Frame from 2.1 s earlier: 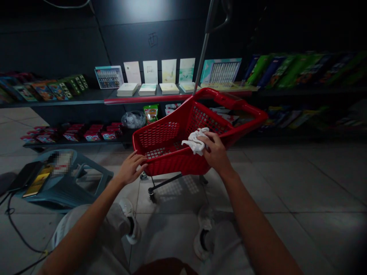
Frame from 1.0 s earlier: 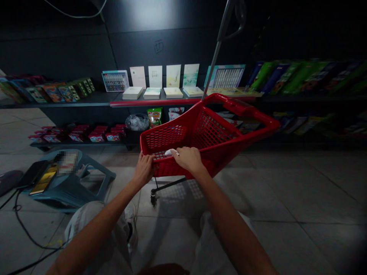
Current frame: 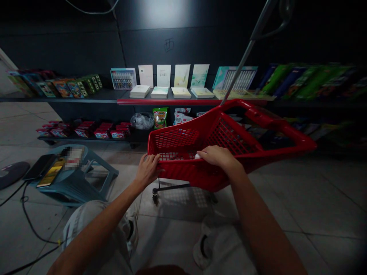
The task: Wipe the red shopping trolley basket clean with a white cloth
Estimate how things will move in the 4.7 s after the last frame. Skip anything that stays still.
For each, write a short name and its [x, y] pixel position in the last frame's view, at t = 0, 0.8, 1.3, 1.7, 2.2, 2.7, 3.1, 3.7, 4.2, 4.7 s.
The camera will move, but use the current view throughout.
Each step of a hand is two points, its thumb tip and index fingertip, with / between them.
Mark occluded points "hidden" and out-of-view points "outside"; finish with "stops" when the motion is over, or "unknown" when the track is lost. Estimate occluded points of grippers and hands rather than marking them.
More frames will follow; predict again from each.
red shopping trolley: [206, 145] [204, 147] [199, 142] [196, 140] [195, 135] [195, 136] [196, 135] [196, 133] [194, 136] [192, 133]
white cloth: [198, 156] [175, 153] [170, 151] [172, 150] [179, 142] [218, 133] [185, 141] [180, 142] [215, 134] [202, 149]
left hand: [162, 168]/[161, 157] [156, 163]/[157, 155] [159, 161]/[154, 157] [159, 161]/[155, 156] [158, 157]/[154, 153] [157, 153]/[155, 149] [158, 153]/[155, 149] [157, 154]/[157, 147] [155, 151]/[155, 145] [156, 150]/[158, 145]
right hand: [199, 151]/[204, 156] [176, 149]/[181, 153] [172, 148]/[176, 150] [171, 148]/[178, 151] [177, 143]/[178, 143] [213, 136]/[213, 131] [186, 141]/[187, 140] [182, 142]/[182, 139] [209, 139]/[211, 132] [203, 151]/[208, 148]

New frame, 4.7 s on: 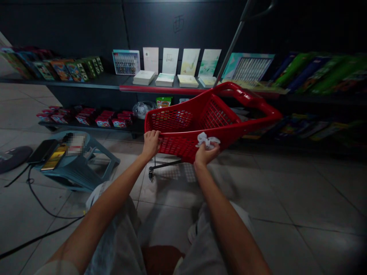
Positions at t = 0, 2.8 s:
white cloth: [206, 141] [180, 150]
left hand: [160, 140]/[162, 135] [180, 154]/[184, 143]
right hand: [207, 143]/[213, 140] [183, 144]/[183, 143]

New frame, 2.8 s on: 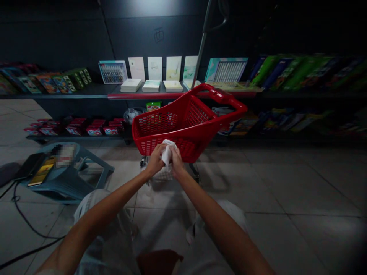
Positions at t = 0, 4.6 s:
white cloth: [167, 152] [175, 149]
left hand: [168, 156]/[170, 146] [149, 178]/[154, 175]

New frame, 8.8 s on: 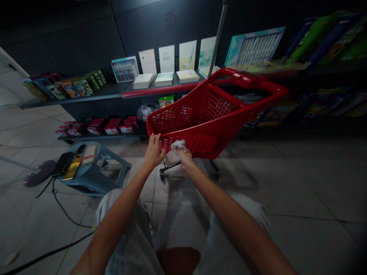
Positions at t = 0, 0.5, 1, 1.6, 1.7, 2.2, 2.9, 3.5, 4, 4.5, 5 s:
red shopping trolley: [198, 119] [201, 120] [201, 118] [200, 120] [199, 121] [198, 123] [187, 129] [181, 130] [182, 134] [189, 134] [187, 133]
white cloth: [176, 150] [245, 131] [245, 117] [220, 127] [228, 124] [277, 116] [269, 118] [265, 119] [266, 110] [264, 111] [230, 89]
left hand: [164, 148]/[162, 134] [168, 148]/[166, 133] [210, 119]/[204, 124] [209, 123]/[200, 129] [208, 124]/[199, 130] [197, 125]/[190, 132] [182, 128]/[176, 137] [169, 131]/[164, 141] [165, 133]/[160, 143] [169, 132]/[165, 141] [169, 132]/[164, 140]
right hand: [174, 148]/[177, 147] [251, 128]/[258, 127] [250, 120]/[255, 117] [223, 128]/[224, 124] [232, 125]/[232, 120] [275, 126]/[278, 114] [273, 124]/[273, 116] [268, 127]/[267, 118] [270, 130]/[265, 113] [277, 121]/[263, 116] [237, 92]/[234, 88]

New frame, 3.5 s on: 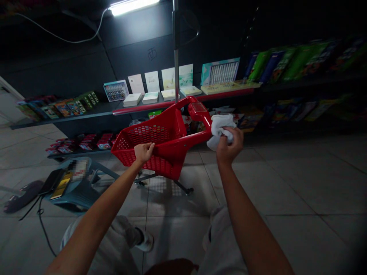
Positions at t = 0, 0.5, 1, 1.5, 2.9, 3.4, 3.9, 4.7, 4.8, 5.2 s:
red shopping trolley: [162, 141] [163, 144] [169, 144] [169, 143] [167, 144] [165, 142] [159, 143] [150, 145] [149, 145] [145, 146]
white cloth: [221, 130] [217, 124] [216, 124] [197, 108] [204, 113] [202, 117] [186, 124] [177, 129] [175, 129] [169, 136]
left hand: [154, 143]/[150, 152] [150, 145]/[146, 154] [154, 144]/[151, 152] [153, 144]/[150, 151] [152, 142]/[149, 149] [149, 140]/[152, 142] [184, 141]/[175, 132] [163, 145]/[158, 136] [159, 144]/[155, 136] [142, 143]/[145, 139]
right hand: [223, 136]/[222, 128] [221, 138]/[218, 125] [224, 131]/[217, 127] [202, 110]/[200, 107] [212, 110]/[206, 111] [209, 112]/[205, 115] [193, 118]/[189, 121] [181, 131]/[176, 130] [179, 133]/[174, 130] [171, 139]/[167, 135]

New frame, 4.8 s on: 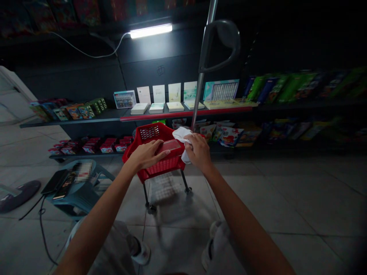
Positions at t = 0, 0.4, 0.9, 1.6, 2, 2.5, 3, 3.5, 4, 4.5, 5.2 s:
red shopping trolley: [159, 152] [156, 152] [158, 151] [165, 150] [168, 153] [177, 152] [174, 154] [168, 152] [166, 152] stops
white cloth: [183, 139] [178, 145] [175, 148] [208, 133] [176, 116] [163, 150] [173, 150] [185, 150] [200, 151] [194, 150] [195, 143]
left hand: [169, 152]/[165, 144] [154, 149]/[155, 146] [145, 145]/[148, 144] [138, 136]/[138, 138] [149, 129]/[147, 129] [155, 142]/[153, 145] [143, 144]/[140, 146] [134, 141]/[132, 144] [130, 140]/[127, 143] [127, 140]/[125, 141] [128, 138]/[124, 141]
right hand: [186, 143]/[182, 140] [179, 147]/[176, 144] [175, 152]/[173, 149] [219, 128]/[217, 127] [190, 106]/[185, 112] [164, 146]/[162, 147] [175, 147]/[174, 149] [187, 148]/[187, 148] [204, 149]/[201, 148] [199, 156]/[194, 148] [197, 145]/[199, 139]

